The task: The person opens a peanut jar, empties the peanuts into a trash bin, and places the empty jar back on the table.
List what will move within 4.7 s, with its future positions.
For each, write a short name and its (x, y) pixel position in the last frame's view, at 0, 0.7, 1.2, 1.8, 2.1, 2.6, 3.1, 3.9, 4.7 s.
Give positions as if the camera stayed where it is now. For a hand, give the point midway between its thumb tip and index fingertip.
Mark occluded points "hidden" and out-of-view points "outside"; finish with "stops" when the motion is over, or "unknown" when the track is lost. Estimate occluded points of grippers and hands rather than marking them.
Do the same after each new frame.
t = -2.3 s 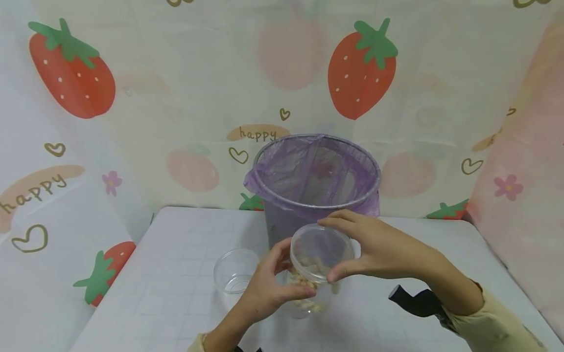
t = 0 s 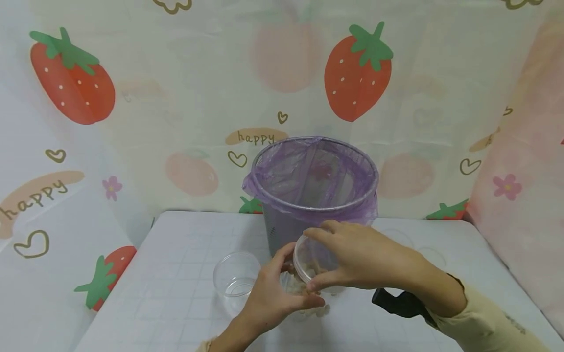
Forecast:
clear plastic jar: (307, 280) (306, 277) (302, 273) (315, 292) (313, 290) (308, 279) (311, 275) (310, 272) (307, 272)
clear round jar lid: (319, 260) (315, 257) (316, 257) (328, 274) (321, 271) (319, 264) (330, 247) (373, 227) (405, 239)
peanuts: (308, 289) (308, 287) (309, 273) (315, 298) (311, 299) (307, 292) (306, 289) (305, 285) (303, 285)
left hand: (307, 263) (307, 261) (308, 263) (310, 270) (307, 268) (305, 266) (300, 263) (297, 260) (294, 260)
right hand: (300, 255) (299, 253) (299, 253) (315, 277) (301, 270) (302, 258) (318, 241) (349, 225) (380, 233)

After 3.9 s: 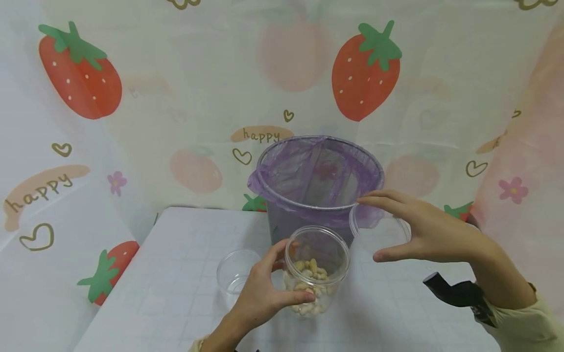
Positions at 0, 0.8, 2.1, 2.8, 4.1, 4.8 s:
clear round jar lid: (380, 228) (411, 240) (413, 255) (413, 272) (408, 287) (408, 287)
right hand: (355, 225) (385, 234) (389, 248) (390, 264) (388, 275) (388, 274)

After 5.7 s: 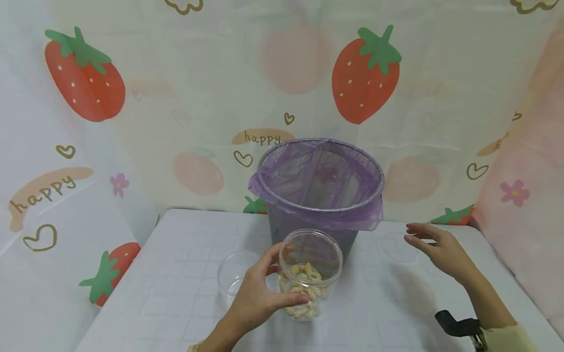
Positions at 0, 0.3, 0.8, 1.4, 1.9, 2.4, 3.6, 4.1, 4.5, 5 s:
clear plastic jar: (308, 274) (307, 274) (306, 273) (304, 271) (288, 258) (256, 226) (241, 136) (253, 142) (256, 144) (259, 145)
peanuts: (303, 286) (302, 286) (301, 286) (300, 284) (284, 274) (256, 247) (226, 146) (240, 153) (245, 154) (252, 156)
left hand: (296, 262) (294, 261) (293, 261) (292, 259) (277, 247) (247, 217) (237, 143) (251, 147) (253, 148) (257, 150)
right hand: (394, 228) (393, 209) (378, 185) (369, 180) stops

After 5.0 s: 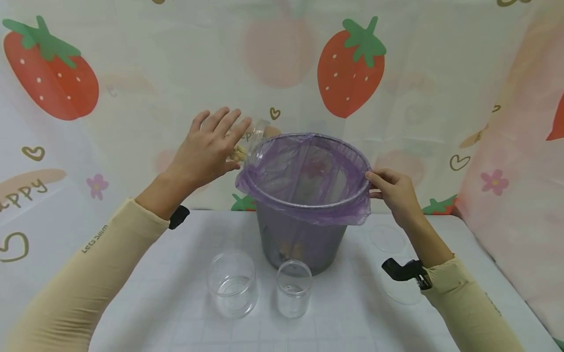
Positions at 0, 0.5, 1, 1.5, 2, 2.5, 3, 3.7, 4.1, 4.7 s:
clear plastic jar: (245, 142) (248, 141) (250, 140) (251, 139) (254, 137) (254, 139) (255, 138) (257, 140) (259, 138) (263, 134)
peanuts: (238, 154) (246, 156) (248, 157) (249, 158) (252, 158) (254, 159) (255, 158) (256, 160) (262, 157) hidden

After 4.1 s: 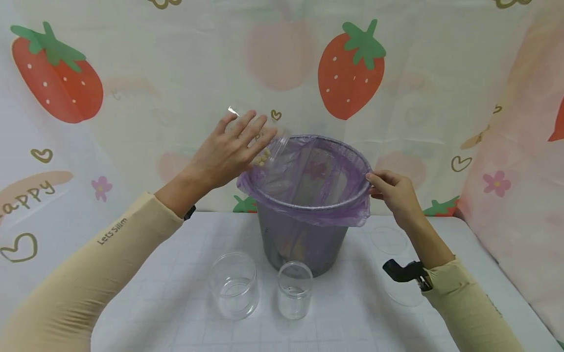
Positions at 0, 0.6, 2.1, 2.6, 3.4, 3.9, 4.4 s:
clear plastic jar: (260, 140) (264, 135) (254, 138) (254, 137) (245, 131) (248, 145) (269, 170)
left hand: (261, 149) (264, 141) (256, 142) (253, 144) (237, 142) (238, 149) (254, 178)

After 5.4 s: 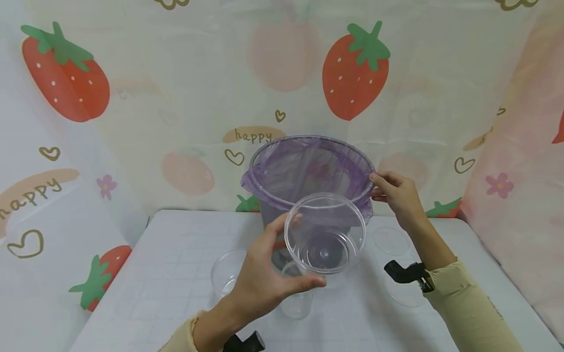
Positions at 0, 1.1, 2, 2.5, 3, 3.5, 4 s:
clear plastic jar: (324, 236) (356, 281) (359, 288) (352, 286) stops
left hand: (307, 240) (339, 276) (343, 282) (337, 281) (336, 279) (336, 280) (338, 274)

